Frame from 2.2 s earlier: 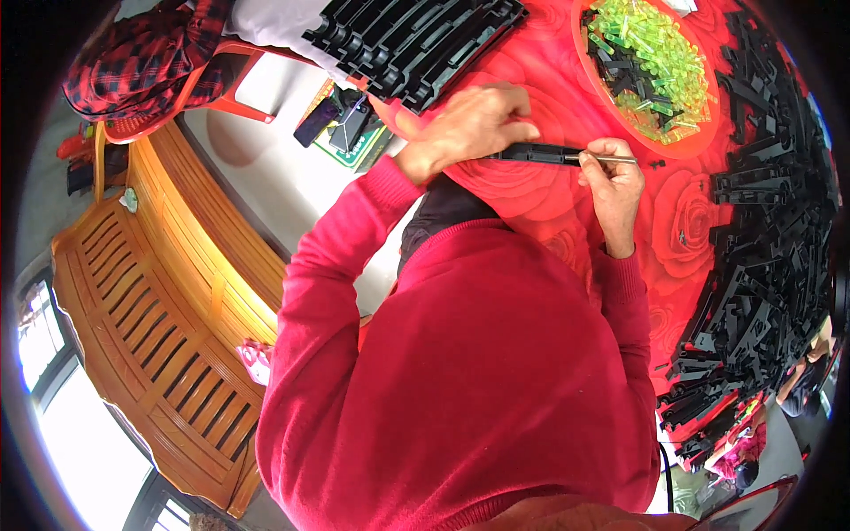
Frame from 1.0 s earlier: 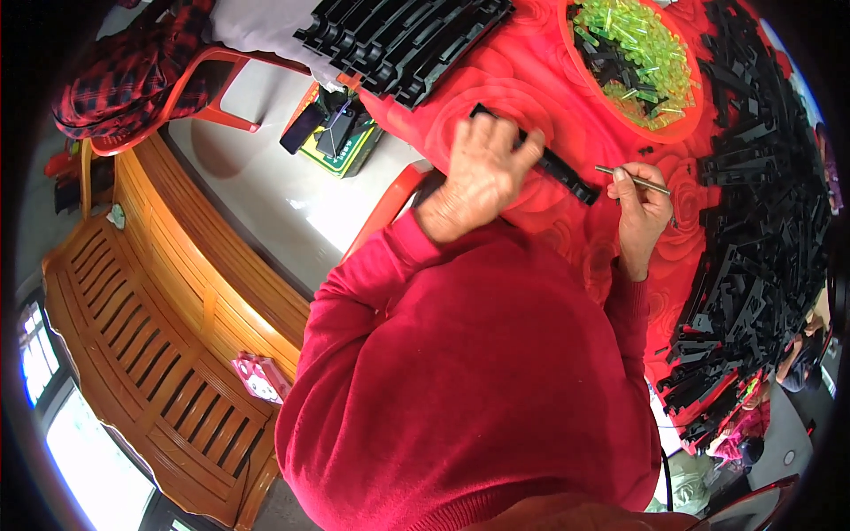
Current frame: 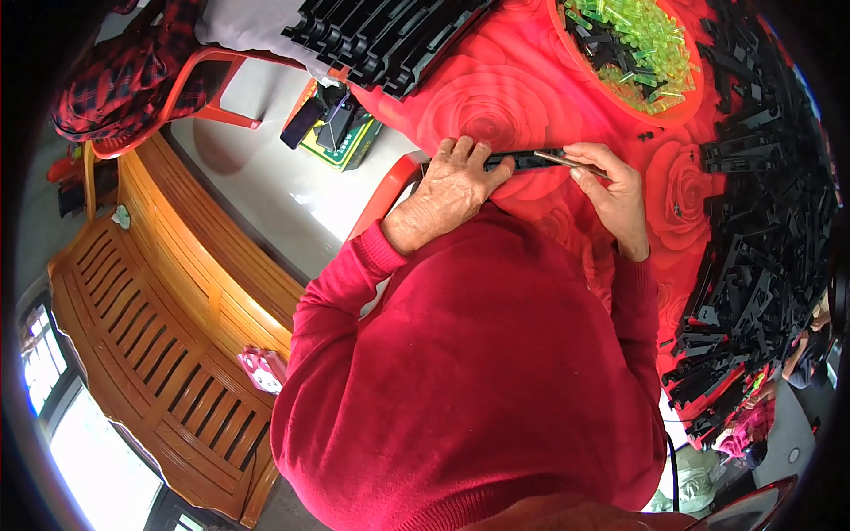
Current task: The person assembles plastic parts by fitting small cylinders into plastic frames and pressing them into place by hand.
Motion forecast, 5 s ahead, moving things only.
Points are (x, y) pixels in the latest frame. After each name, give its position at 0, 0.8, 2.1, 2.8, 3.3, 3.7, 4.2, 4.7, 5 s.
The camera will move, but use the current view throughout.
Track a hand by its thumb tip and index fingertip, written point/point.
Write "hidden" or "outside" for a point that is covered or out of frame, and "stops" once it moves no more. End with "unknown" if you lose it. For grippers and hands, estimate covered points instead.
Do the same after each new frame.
black plastic frame: (502, 162) (506, 162) (506, 162) (508, 161) (508, 159) (497, 160) (495, 146) (545, 147) (548, 154)
thin metal rod tool: (568, 162) (546, 160) (541, 156) (538, 153) (582, 158) (622, 160) (617, 158) (648, 171) (633, 173)
left hand: (486, 177)/(502, 162) (492, 175)/(505, 159) (493, 177)/(504, 159) (489, 178)/(503, 162) (498, 152)/(527, 138) (513, 158)/(539, 162) (485, 121)/(516, 116) (516, 153)/(526, 127) (528, 170)/(542, 134)
right hand: (574, 169)/(570, 147) (551, 163)/(553, 157) (549, 158)/(557, 155) (551, 155)/(556, 152) (589, 166)/(584, 153) (625, 171)/(621, 155) (619, 165)/(612, 153) (641, 165)/(640, 156) (624, 169)/(617, 168)

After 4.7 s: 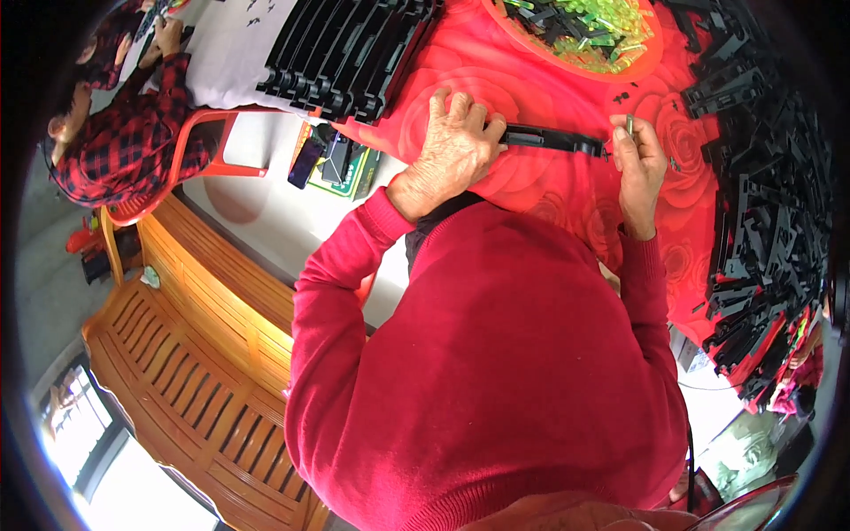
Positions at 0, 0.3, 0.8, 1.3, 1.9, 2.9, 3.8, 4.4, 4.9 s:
black plastic frame: (523, 135) (528, 141) (537, 142) (541, 144) stops
thin metal rod tool: (630, 131) (616, 138) (606, 152) (596, 166) (578, 152) (571, 152) (590, 132) (568, 147) (564, 150)
left hand: (498, 148)/(499, 120) (514, 162)/(517, 123) (511, 165)/(523, 144) (515, 160)/(530, 144) (531, 156)/(540, 140) (534, 160)/(548, 145) (527, 156)/(537, 142) (529, 155)/(542, 144) (529, 158)/(544, 145)
right hand: (621, 127)/(618, 119) (606, 136)/(599, 137) unknown

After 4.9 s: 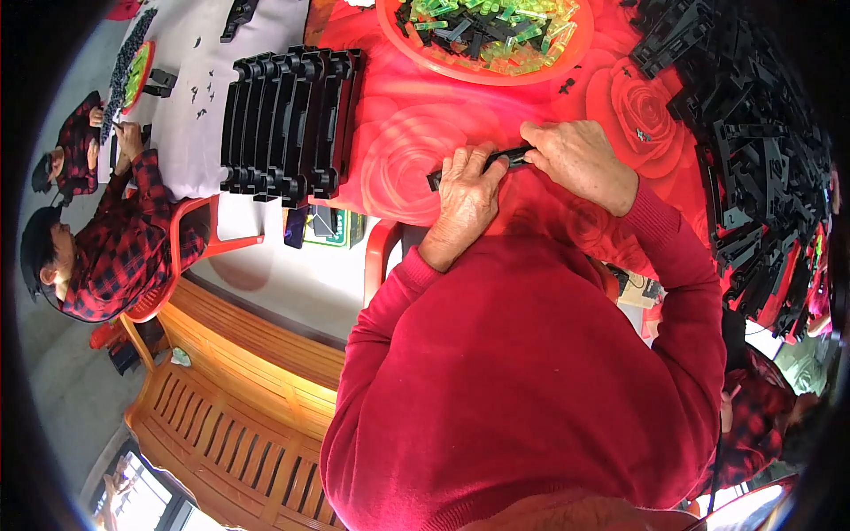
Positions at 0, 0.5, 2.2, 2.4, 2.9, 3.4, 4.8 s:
black plastic frame: (505, 159) (505, 159) (505, 158) (504, 158) (439, 158) (358, 120) (360, 127)
thin metal rod tool: (523, 159) (523, 160) (528, 158) (525, 156) (537, 143) (506, 177) hidden
left hand: (492, 176)/(502, 160) (508, 173)/(510, 158) (503, 172)/(506, 157) (505, 172)/(504, 157) (446, 172)/(438, 162) (376, 124)/(371, 122) (376, 134)/(364, 125)
right hand: (531, 152)/(537, 142) (531, 154)/(533, 148) (536, 152)/(540, 144) (536, 150)/(542, 143) (538, 149)/(536, 136) (510, 184)/(511, 175) (645, 59)/(659, 68)

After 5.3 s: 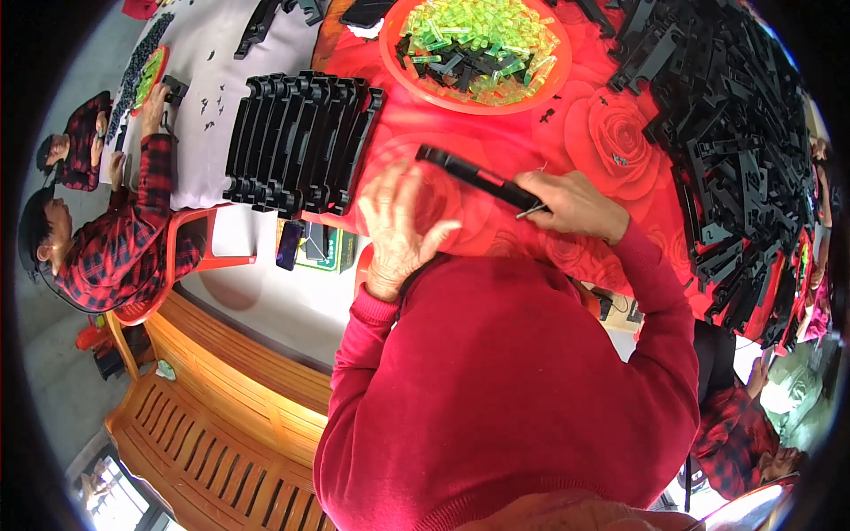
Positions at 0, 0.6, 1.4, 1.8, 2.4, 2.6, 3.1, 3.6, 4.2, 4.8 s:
black plastic frame: (489, 181) (464, 170) (468, 171) (465, 192) (470, 194) stops
thin metal rod tool: (531, 211) (552, 156) (513, 63) (522, 178) (495, 189) (497, 189) (493, 195) (501, 201) (493, 210) (534, 180)
small green translucent cylinder: hidden hidden hidden (494, 181) (471, 191) stops
left hand: (456, 214)/(414, 166) (453, 189)/(445, 160) (457, 188)/(448, 161) (458, 211)/(445, 184) (469, 215)/(458, 193) (471, 215)/(459, 192) (469, 215)/(460, 191) (466, 212)/(465, 191) (468, 210)/(467, 194) (460, 211)/(458, 191)
right hand: (530, 213)/(523, 186) (550, 164)/(551, 152) (509, 75)/(511, 68) (510, 183)/(513, 174) (487, 191)/(493, 184) (489, 192)/(493, 186) (493, 199)/(491, 187) (497, 198)/(493, 182) (496, 210)/(481, 188) (525, 181)/(524, 176)

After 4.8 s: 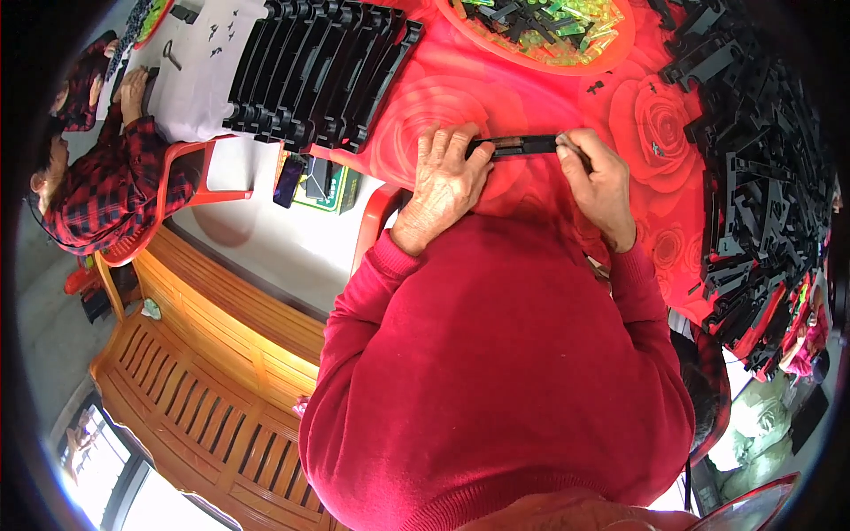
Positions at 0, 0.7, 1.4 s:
thin metal rod tool: (574, 149) (512, 132) (579, 131)
left hand: (486, 166)/(489, 145) (492, 137)/(489, 127) (488, 163)/(472, 128)
right hand: (564, 148)/(563, 143) (523, 136)/(526, 126) (566, 113)/(560, 116)

